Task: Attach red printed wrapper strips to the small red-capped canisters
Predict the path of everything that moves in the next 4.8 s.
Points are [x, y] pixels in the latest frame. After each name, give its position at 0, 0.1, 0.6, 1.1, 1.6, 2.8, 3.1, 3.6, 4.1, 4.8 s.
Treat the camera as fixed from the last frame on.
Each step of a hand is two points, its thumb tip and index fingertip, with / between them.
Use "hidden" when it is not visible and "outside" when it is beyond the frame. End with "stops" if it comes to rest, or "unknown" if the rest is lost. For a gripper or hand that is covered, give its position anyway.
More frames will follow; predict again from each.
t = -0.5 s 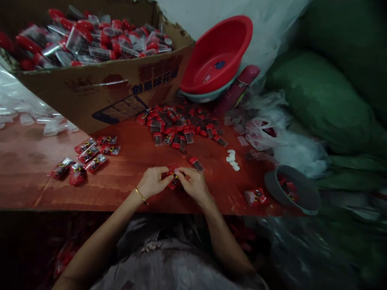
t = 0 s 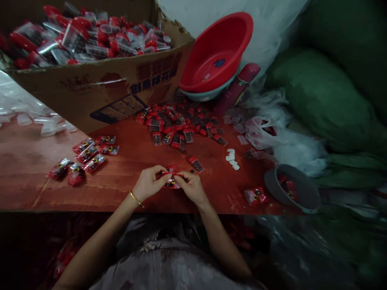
red printed wrapper sleeve: [171, 180] [172, 175] [168, 171] [168, 171] [169, 172] [168, 174] [170, 172] [174, 171] [174, 173] [171, 173]
small red-capped clear canister: [196, 164] [196, 164] [196, 164] [198, 164] [185, 193] [192, 187] [188, 186] [193, 177] [196, 177] [197, 179]
left hand: [171, 176]/[170, 176] [172, 175]/[170, 175] [171, 170]/[168, 169] [164, 165]/[163, 170] [168, 170]/[169, 170] [166, 169]/[167, 175] [169, 173]/[170, 175] [173, 176]/[175, 177] [169, 171]/[174, 172] [166, 169]/[166, 175]
right hand: [174, 175]/[172, 179] [176, 172]/[173, 177] [180, 170]/[172, 172] [199, 168]/[199, 163] [191, 190]/[182, 190] [195, 183]/[190, 186] [190, 184]/[186, 186] [190, 178]/[186, 178] [180, 184]/[176, 179] [194, 181]/[198, 171]

